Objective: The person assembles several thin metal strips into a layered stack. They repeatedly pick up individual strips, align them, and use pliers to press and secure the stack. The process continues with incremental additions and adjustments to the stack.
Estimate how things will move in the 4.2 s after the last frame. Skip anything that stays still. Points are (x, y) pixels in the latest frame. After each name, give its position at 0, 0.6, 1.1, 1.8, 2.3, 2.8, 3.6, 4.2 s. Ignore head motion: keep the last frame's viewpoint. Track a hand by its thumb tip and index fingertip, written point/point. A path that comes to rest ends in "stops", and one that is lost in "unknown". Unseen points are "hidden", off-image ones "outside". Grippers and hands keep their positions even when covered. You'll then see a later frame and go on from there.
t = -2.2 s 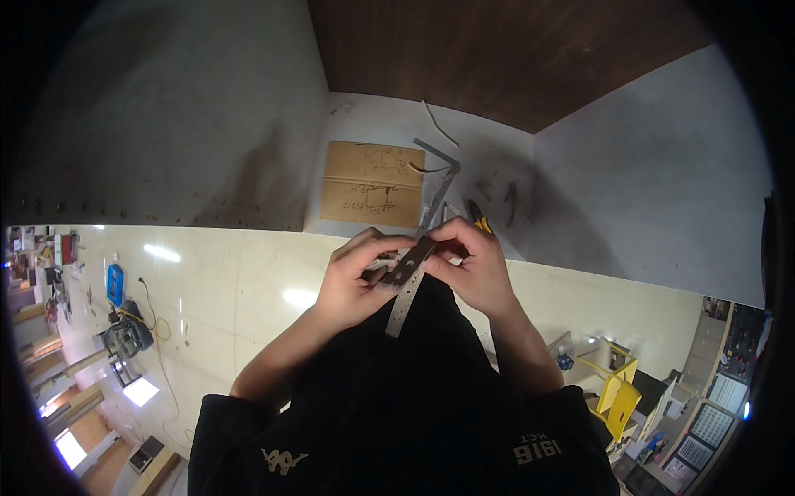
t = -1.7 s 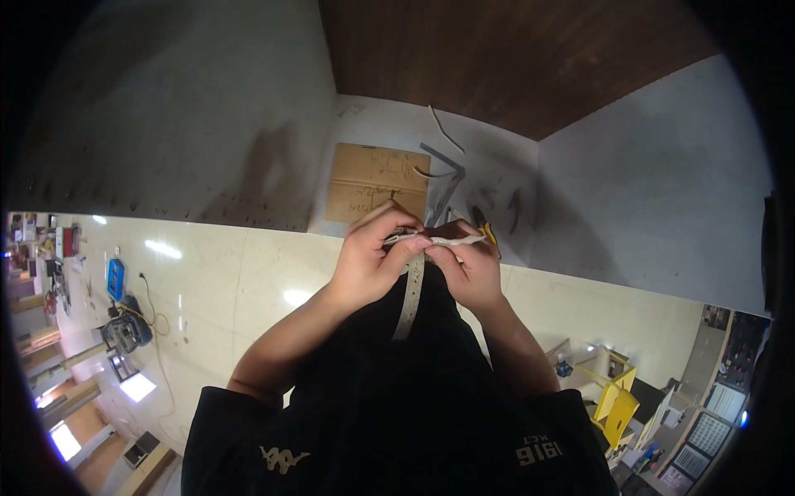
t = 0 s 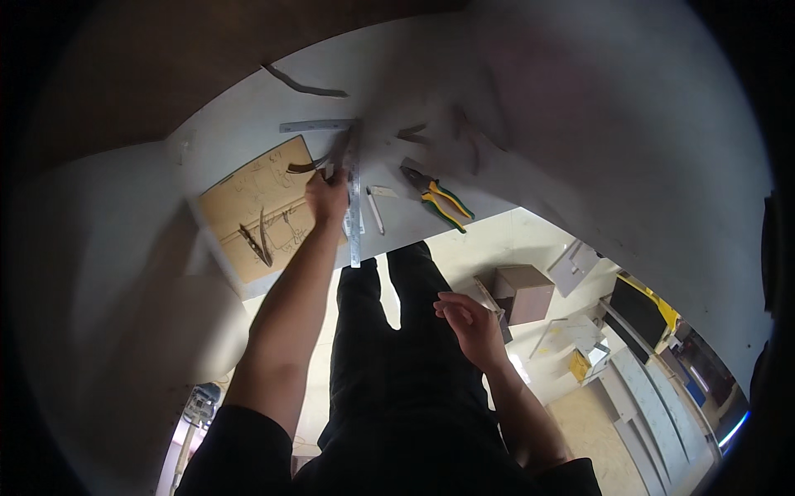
stack of short gray strips: (328, 177) (329, 203) (309, 256) (202, 437) (187, 463) (227, 488) (194, 468) (213, 493)
folded strip with drilled holes: (340, 151) (366, 169) (366, 169) (366, 169) (366, 169) (366, 169) (366, 169) hidden
long speckled flexible strip: (470, 139) (470, 139) (467, 153) (242, 438) (204, 477) outside (180, 470) outside
left hand: (343, 167)/(331, 171) (345, 197)/(339, 203) (332, 248)/(335, 249) (166, 421)/(188, 420) (193, 478)/(181, 455) (235, 494)/(223, 490) (202, 484)/(193, 461) outside/(212, 483)
right hand: (447, 310)/(441, 296) (472, 225)/(472, 226) (465, 195)/(465, 197) (349, 458)/(359, 458) outside outside outside/(249, 494) outside

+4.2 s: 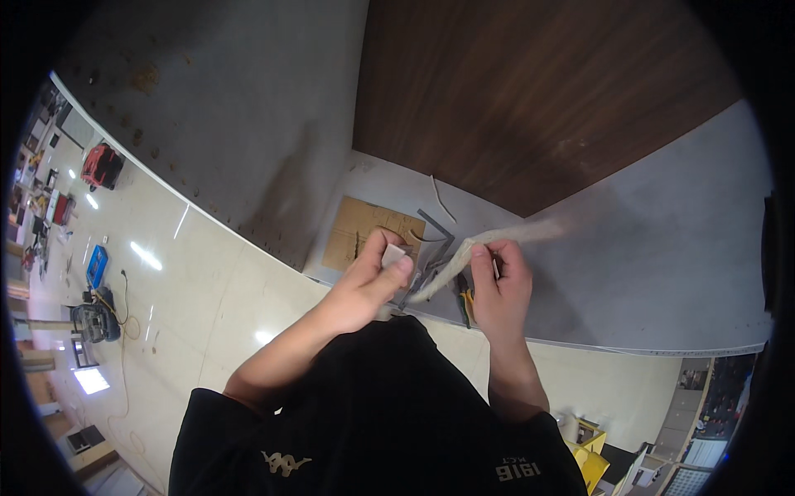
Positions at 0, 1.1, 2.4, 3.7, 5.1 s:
stack of short gray strips: (394, 257) (361, 260) (391, 255) (428, 255) (445, 282)
long speckled flexible strip: (470, 247) (455, 244) (382, 230) (436, 241) (453, 283)
left hand: (407, 261)/(408, 250) (341, 238)/(391, 237) (361, 235)/(392, 239) (441, 252)/(454, 251) (448, 275)/(474, 281)
right hand: (472, 249)/(473, 250) (444, 264)/(446, 269) (418, 292)/(420, 283) (463, 290)/(481, 265) (442, 336)/(467, 258)

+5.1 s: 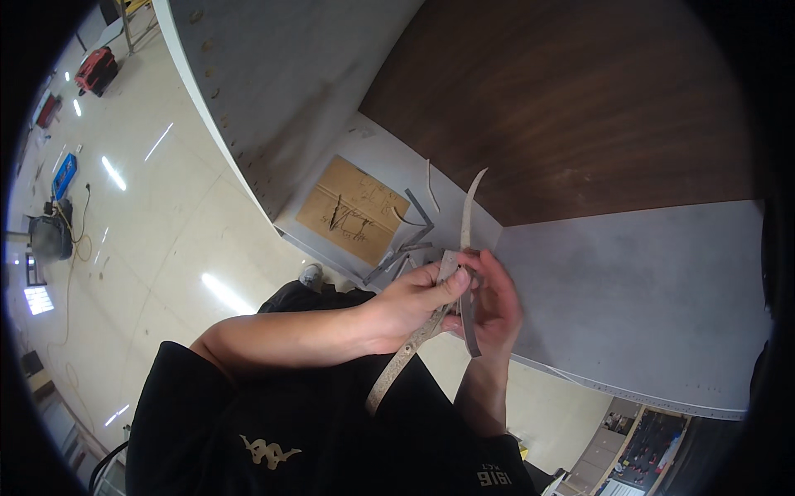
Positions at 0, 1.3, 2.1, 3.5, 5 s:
stack of short gray strips: (452, 273) (437, 314) (447, 299) (444, 238) (440, 265)
long speckled flexible strip: (457, 275) (440, 306) (441, 310) (458, 220) (452, 240)
left hand: (460, 267)/(479, 279) (444, 307)/(445, 325) (454, 293)/(453, 315) (429, 224)/(456, 230) (440, 277)/(451, 283)
right hand: (436, 327)/(480, 255) (429, 343)/(446, 317) (464, 340)/(464, 334) (495, 351)/(474, 338) (484, 342)/(465, 321)

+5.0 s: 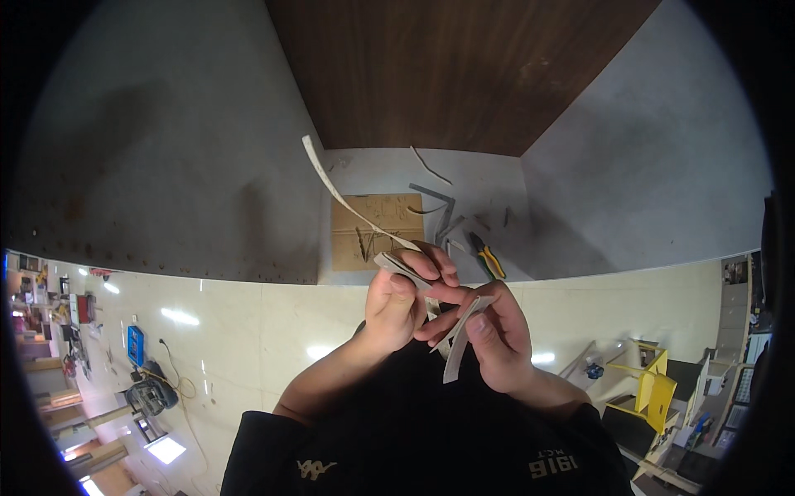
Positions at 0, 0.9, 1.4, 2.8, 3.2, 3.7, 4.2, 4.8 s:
stack of short gray strips: (400, 269) (426, 253) (396, 239) (452, 269) (449, 284) (455, 321) (452, 308) (452, 287)
long speckled flexible strip: (397, 241) (432, 222) (421, 235) (454, 246) (468, 251) (491, 271) (492, 283) (481, 269)
left hand: (398, 284)/(428, 275) (409, 247)/(438, 279) (378, 223)/(392, 277) (450, 269)/(475, 259) (464, 292)/(476, 287) (468, 323)/(469, 342) (436, 295)/(448, 346) (445, 282)/(487, 296)
right hand: (479, 321)/(459, 304) (485, 274)/(478, 246) (466, 296)/(461, 267) (464, 270)/(475, 251) (461, 281)/(474, 244) (470, 325)/(461, 294) (513, 306)/(553, 191) (497, 265)/(498, 252)

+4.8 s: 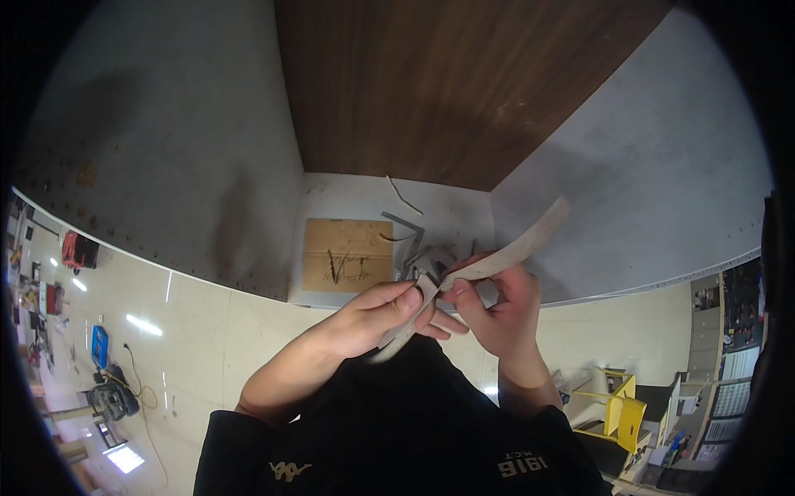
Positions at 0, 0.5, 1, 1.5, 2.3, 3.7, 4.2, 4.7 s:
stack of short gray strips: (421, 295) (433, 276) (443, 301) (452, 316) (468, 302) (416, 326) (413, 333) (413, 335)
long speckled flexible strip: (447, 280) (454, 257) (457, 298) (468, 303) (473, 301) (421, 323) (429, 319) (417, 335)
left hand: (415, 289)/(452, 306) (436, 288)/(430, 274) (444, 319)/(430, 302) (441, 337)/(428, 317) (432, 312)/(432, 298) (433, 342)/(430, 305) (430, 342)/(420, 317) (414, 359)/(413, 321)
right hand: (462, 278)/(462, 266) (477, 269)/(487, 265) (470, 334)/(486, 337) (485, 318)/(472, 280) (453, 311)/(464, 292) (440, 316)/(426, 302) (439, 326)/(436, 297) (441, 329)/(432, 314)

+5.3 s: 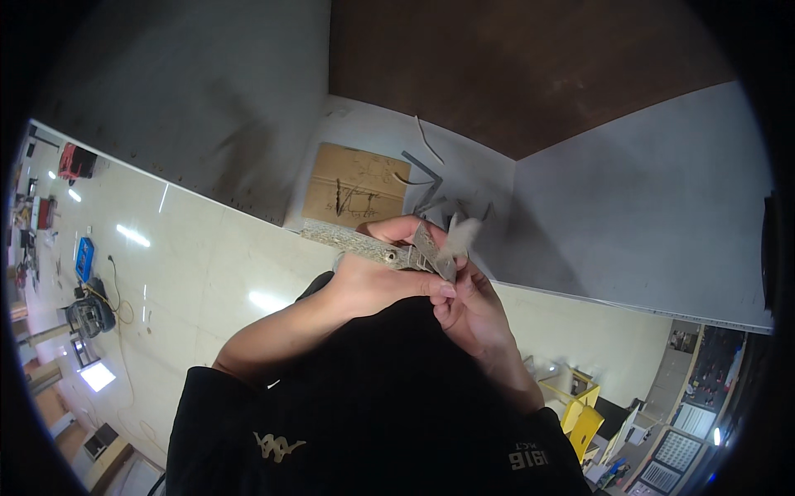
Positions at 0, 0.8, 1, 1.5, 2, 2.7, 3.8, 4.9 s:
stack of short gray strips: (426, 258) (440, 247) (445, 263) (460, 264) (438, 285) (393, 307) (397, 310) (387, 318)
long speckled flexible strip: (420, 258) (434, 250) (440, 263) (455, 254) (438, 284) (393, 305) (397, 307) (387, 316)
left hand: (450, 291)/(442, 252) (455, 281)/(452, 249) (455, 287)/(455, 260) (433, 350)/(437, 288) (406, 283)/(412, 270) (360, 311)/(373, 286) (386, 328)/(383, 307) (382, 331)/(385, 319)
right hand: (464, 275)/(449, 261) (459, 266)/(454, 235) (465, 263)/(454, 247) (467, 274)/(484, 253) (425, 298)/(440, 264) (399, 316)/(399, 299) (399, 320)/(401, 309) (396, 341)/(397, 317)

